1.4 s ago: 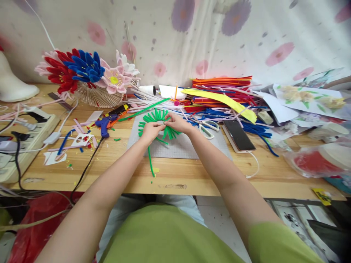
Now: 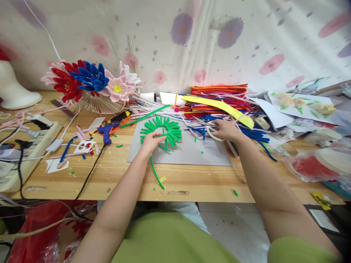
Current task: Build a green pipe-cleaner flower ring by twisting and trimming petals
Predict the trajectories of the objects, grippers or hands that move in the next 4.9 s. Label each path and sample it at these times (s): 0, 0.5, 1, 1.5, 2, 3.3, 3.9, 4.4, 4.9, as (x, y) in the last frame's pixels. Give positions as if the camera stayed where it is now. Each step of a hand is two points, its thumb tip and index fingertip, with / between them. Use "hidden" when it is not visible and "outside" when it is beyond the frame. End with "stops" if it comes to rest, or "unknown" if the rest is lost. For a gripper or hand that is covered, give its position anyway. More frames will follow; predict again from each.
white-handled scissors: (210, 131) (181, 136) (172, 137) (174, 136) (201, 133) (200, 126) stops
long green pipe cleaner: (147, 115) (147, 115) (147, 115) (147, 115) (147, 115) (147, 115) (147, 115) (147, 115) (154, 111)
left hand: (167, 136)/(163, 136) (168, 138)/(164, 137) (167, 138)/(164, 136) (168, 136)/(166, 134) (163, 135)/(162, 138) (158, 144)/(150, 128) (162, 140)/(159, 129) (163, 144)/(159, 130) (140, 118)/(140, 116)
right hand: (207, 132)/(212, 126) (177, 140)/(179, 131) (171, 145)/(173, 133) (173, 142)/(178, 137) (202, 136)/(205, 135) (161, 151)/(165, 131) (172, 134)/(171, 127) (177, 132)/(173, 129) (173, 135)/(175, 126)

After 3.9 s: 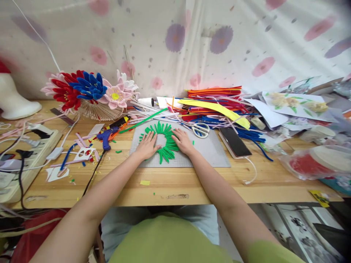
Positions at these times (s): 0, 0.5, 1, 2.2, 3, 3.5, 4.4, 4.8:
green pipe-cleaner flower ring: (161, 140) (161, 141) (160, 139) (160, 139) (165, 139) (167, 140) (170, 138) (170, 138)
long green pipe cleaner: (145, 121) (145, 121) (152, 116) (183, 136) (203, 143) (191, 149) (200, 139) (207, 134)
left hand: (160, 144)/(158, 134) (162, 148)/(158, 135) (138, 123)/(138, 121) (152, 139)/(153, 140) (153, 148)/(153, 148) (146, 151)/(146, 152) (157, 154)/(159, 152) (165, 157)/(162, 155)
right hand: (170, 138)/(169, 131) (176, 135)/(171, 133) (171, 139)/(173, 130) (169, 140)/(167, 136) (177, 149)/(176, 151) (160, 149)/(158, 148) (173, 149)/(168, 149) (175, 148)/(172, 149)

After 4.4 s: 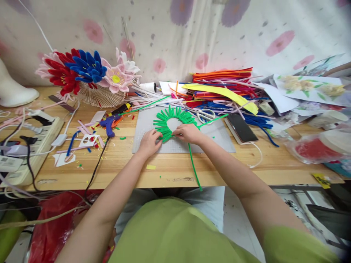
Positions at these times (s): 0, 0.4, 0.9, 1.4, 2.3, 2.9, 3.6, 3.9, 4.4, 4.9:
long green pipe cleaner: (206, 123) (213, 119) (211, 118) (213, 149) (208, 141) (210, 146) (197, 147) (195, 148) (203, 148) (208, 147)
left hand: (162, 140)/(163, 138) (169, 143)/(166, 141) (164, 143)/(166, 141) (159, 142)/(162, 138) (157, 140)/(159, 139) (156, 141)/(158, 140) (154, 140)/(157, 138) (153, 138)/(156, 137) (160, 141)/(159, 140) (164, 140)/(163, 140)
right hand: (177, 135)/(173, 135) (179, 134)/(176, 136) (177, 133)/(175, 135) (172, 140)/(172, 139) (170, 136)/(170, 138) (168, 137)/(167, 138) (163, 140)/(163, 140) (160, 140)/(160, 139) (168, 139)/(168, 139) (172, 139)/(172, 139)

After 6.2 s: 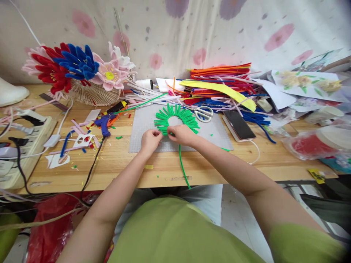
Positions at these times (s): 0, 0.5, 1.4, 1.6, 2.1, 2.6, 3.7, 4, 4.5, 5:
long green pipe cleaner: (223, 149) (222, 143) (220, 132) (221, 130) (213, 123) (217, 126) (216, 125) (214, 137) (204, 130) (204, 137)
left hand: (162, 134)/(162, 136) (166, 128)/(167, 127) (167, 130)/(169, 130) (166, 130)/(169, 130) (166, 131)/(167, 131) (170, 132)/(169, 138) (168, 136)/(167, 135) (168, 134)/(167, 134) (165, 136)/(165, 137) (163, 136)/(163, 137)
right hand: (169, 135)/(168, 135) (172, 127)/(169, 125) (176, 127)/(172, 129) (176, 127)/(173, 130) (175, 128)/(173, 131) (176, 126)/(174, 128) (172, 134)/(171, 136) (170, 135)/(168, 135) (168, 137)/(165, 136) (171, 139)/(167, 136)

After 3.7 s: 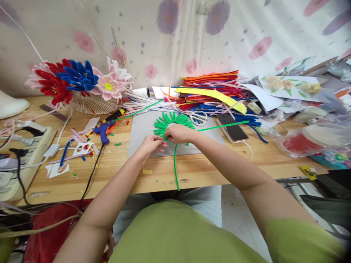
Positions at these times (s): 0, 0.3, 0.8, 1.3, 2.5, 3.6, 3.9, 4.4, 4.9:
long green pipe cleaner: (210, 129) (209, 140) (200, 134) (200, 140) (205, 139) (199, 137) stops

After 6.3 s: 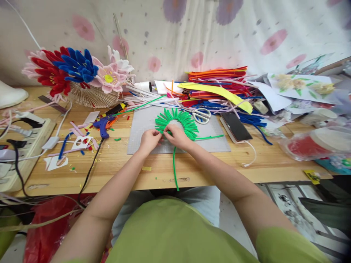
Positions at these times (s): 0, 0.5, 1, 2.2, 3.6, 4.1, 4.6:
long green pipe cleaner: (200, 138) (201, 139) (201, 137) (210, 137) (210, 136) (203, 136) (202, 139)
left hand: (164, 134)/(163, 135) (162, 134)/(163, 134) (163, 135)/(164, 134) (170, 130)/(171, 129) (166, 133)/(168, 132) (166, 134)/(167, 133) (167, 130)/(163, 133)
right hand: (165, 132)/(163, 133) (167, 132)/(165, 133) (166, 131)/(164, 132) (174, 127)/(172, 128) (171, 129)/(168, 132) (169, 131)/(166, 130) (165, 134)/(163, 131)

